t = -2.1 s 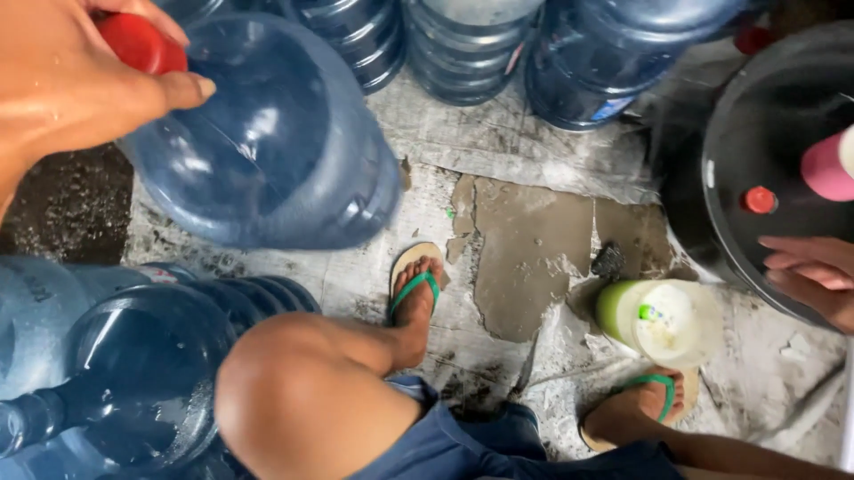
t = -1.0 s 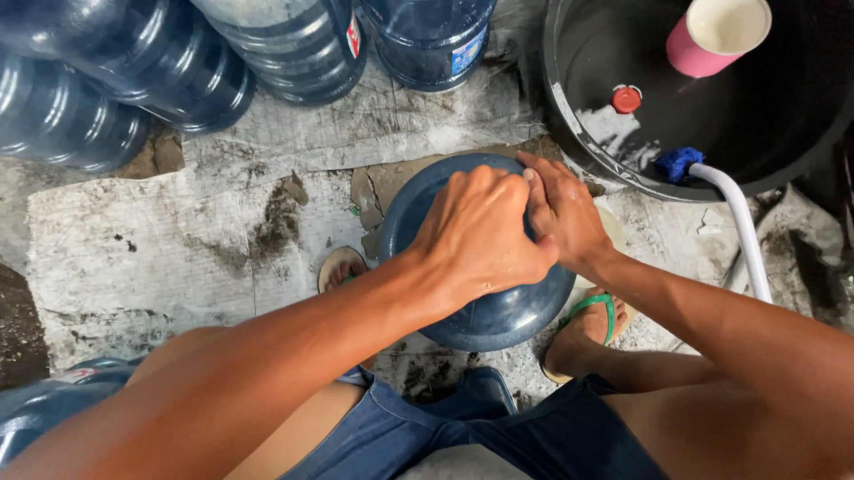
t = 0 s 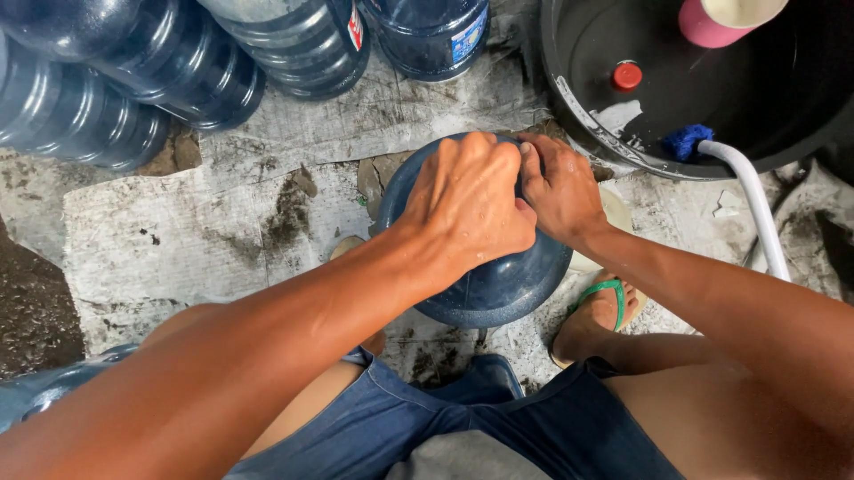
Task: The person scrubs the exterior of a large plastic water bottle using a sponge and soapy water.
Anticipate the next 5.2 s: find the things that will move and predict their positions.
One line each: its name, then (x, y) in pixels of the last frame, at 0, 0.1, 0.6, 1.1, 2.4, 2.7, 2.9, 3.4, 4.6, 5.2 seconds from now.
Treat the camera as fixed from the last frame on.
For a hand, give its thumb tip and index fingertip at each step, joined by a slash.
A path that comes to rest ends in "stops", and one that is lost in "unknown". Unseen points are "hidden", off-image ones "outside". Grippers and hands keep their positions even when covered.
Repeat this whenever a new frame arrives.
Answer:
large blue plastic water bottle: (472, 233) (474, 234) (463, 238) (463, 243) (490, 224) (489, 215) (506, 204) (432, 200) (422, 216) (419, 215)
red bottle cap: hidden hidden hidden hidden (528, 232) (572, 137) (606, 62) stops
left hand: (515, 201)/(495, 189) (514, 208)/(495, 193) (521, 199)/(493, 193) (503, 201)/(487, 198) (552, 235)/(550, 151) unknown
right hand: (528, 142)/(516, 137) (526, 139)/(514, 137) (525, 142)/(510, 142) (524, 143)/(510, 143) (515, 137)/(525, 164) (544, 134)/(540, 164) (607, 155)/(597, 169) (563, 247)/(578, 228) (562, 251)/(572, 250) (559, 240)/(558, 240)

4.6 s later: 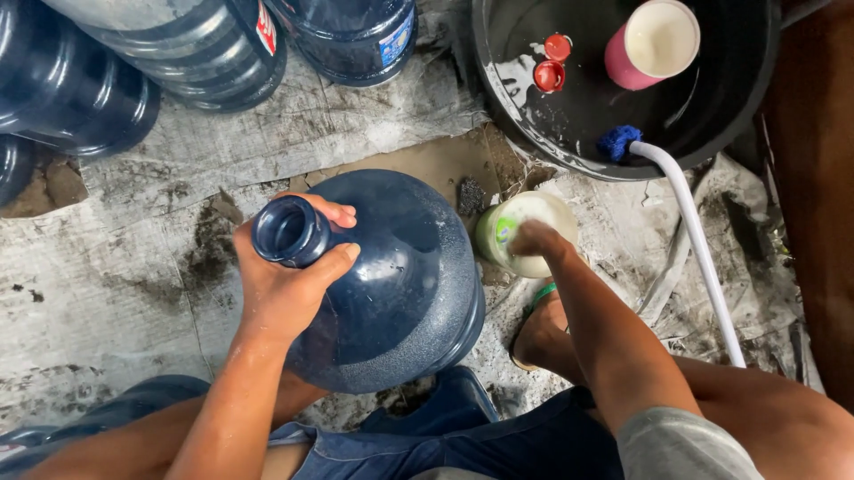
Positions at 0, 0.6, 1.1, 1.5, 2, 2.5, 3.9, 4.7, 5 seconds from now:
large blue plastic water bottle: (379, 280) (375, 280) (372, 283) (322, 264) (308, 255) (308, 255) (309, 254) (308, 249) (310, 247)
dark soapy sponge: hidden hidden (515, 228) (522, 222) (420, 249) (404, 296) (438, 302) (429, 280) (432, 266)
left hand: (361, 239)/(338, 224) (362, 242)/(341, 219) (349, 204)/(330, 191) (320, 184)/(291, 160) (330, 186)/(302, 164) (320, 191)/(305, 179) (314, 176)/(298, 163) (293, 160)/(272, 152) (301, 156)/(280, 154)
right hand: (511, 253)/(520, 249) (508, 244)/(506, 243) (525, 246)/(505, 228) (512, 229)/(514, 216) (435, 276)/(437, 227) (416, 351)/(413, 296) (431, 310)/(436, 297) (429, 304)/(428, 280) (429, 293)/(435, 265)

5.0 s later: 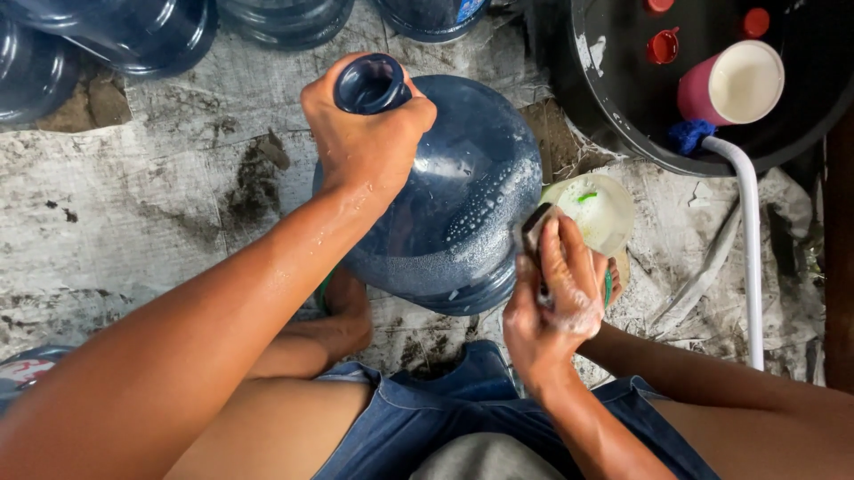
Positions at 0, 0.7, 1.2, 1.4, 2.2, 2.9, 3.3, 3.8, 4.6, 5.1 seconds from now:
large blue plastic water bottle: (431, 193) (439, 202) (450, 199) (463, 187) (475, 126) (447, 174) (435, 190) (430, 199) (443, 171) (427, 178)
dark soapy sponge: (536, 232) (506, 215) (608, 204) (580, 223) hidden hidden hidden hidden hidden hidden
pink plastic water dipper: (733, 84) (733, 84) (733, 84) (733, 84) (725, 79) (716, 7) (569, 17) (695, 69) (671, 7) (671, 7)
left hand: (426, 98)/(410, 92) (446, 110)/(436, 87) (454, 125)/(450, 112) (457, 116)/(453, 106) (474, 81)/(476, 62) (487, 98)/(467, 81) (469, 94)/(437, 100) (471, 137)/(466, 107) (467, 122)/(465, 104) (440, 104)/(421, 74)
right hand: (525, 259)/(544, 231) (525, 252)/(513, 207) (607, 213)/(605, 185) (606, 217)/(611, 226) (726, 138)/(769, 130) (750, 73)/(763, 38) (680, 105)/(722, 0) (692, 145)/(736, 127) (571, 221)/(578, 232) (597, 217)/(582, 216)

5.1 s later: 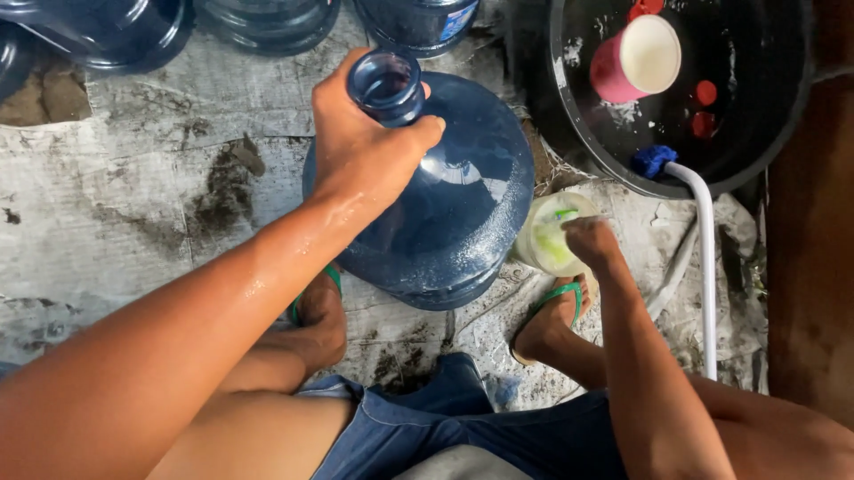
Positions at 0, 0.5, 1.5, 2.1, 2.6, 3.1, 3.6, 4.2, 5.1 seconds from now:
dark soapy sponge: hidden hidden (545, 217) (520, 191) (446, 250) (521, 234) (514, 250) (455, 245) (518, 218)
left hand: (436, 118)/(419, 87) (421, 128)/(411, 99) (446, 105)/(413, 75) (421, 93)/(402, 78) (425, 80)/(407, 66) (427, 79)/(407, 61) (418, 77)/(399, 61) (439, 94)/(424, 80) (440, 99)/(427, 84)
right hand: (572, 233)/(557, 231) (529, 247)/(533, 250) (549, 238)/(555, 200) (517, 245)/(511, 193) (494, 283)/(464, 246) (505, 272)/(533, 242) (511, 272)/(523, 251) (504, 308)/(476, 236) (530, 270)/(532, 216)

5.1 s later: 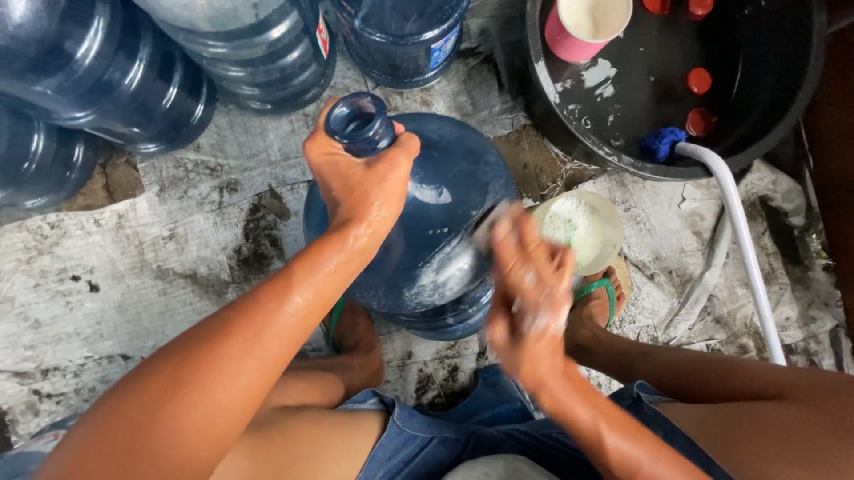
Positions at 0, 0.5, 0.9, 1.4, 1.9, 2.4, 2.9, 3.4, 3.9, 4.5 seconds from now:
dark soapy sponge: (494, 227) (491, 229) (511, 219) (453, 267) (489, 214) (444, 278) (510, 226) (469, 281) (510, 236) (499, 257)
left hand: (406, 131)/(391, 121) (411, 132)/(385, 114) (403, 132)/(383, 119) (414, 141)/(397, 123) (418, 135)/(399, 126) (412, 132)/(390, 116) (405, 122)/(379, 110) (393, 117)/(368, 103) (397, 125)/(377, 118) (400, 141)/(381, 129)
right hand: (519, 273)/(500, 224) (495, 294)/(493, 234) (511, 268)/(510, 225) (505, 304)/(467, 256) (514, 268)/(489, 218) (493, 315)/(457, 271) (508, 270)/(509, 234) (474, 302)/(491, 275) (500, 270)/(529, 229) (497, 292)/(511, 249)

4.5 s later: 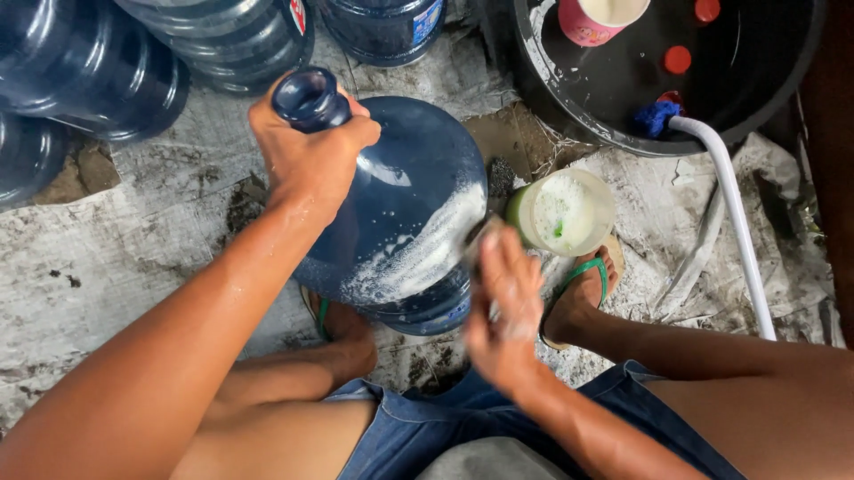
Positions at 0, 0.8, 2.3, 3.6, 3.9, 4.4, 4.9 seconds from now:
dark soapy sponge: (483, 243) (494, 199) (466, 280) (492, 243) (430, 265) (471, 207) (469, 202)
left hand: (374, 122)/(352, 109) (403, 143)/(394, 131) (388, 136)/(372, 124) (385, 132)/(365, 119) (394, 138)/(375, 119) (401, 141)/(386, 133) (414, 146)/(399, 147)
right hand: (483, 279)/(495, 235) (509, 258)/(498, 194) (467, 298)/(491, 267) (478, 272)/(513, 233) (464, 327)/(446, 260) (495, 280)/(470, 205) (499, 276)/(470, 195)

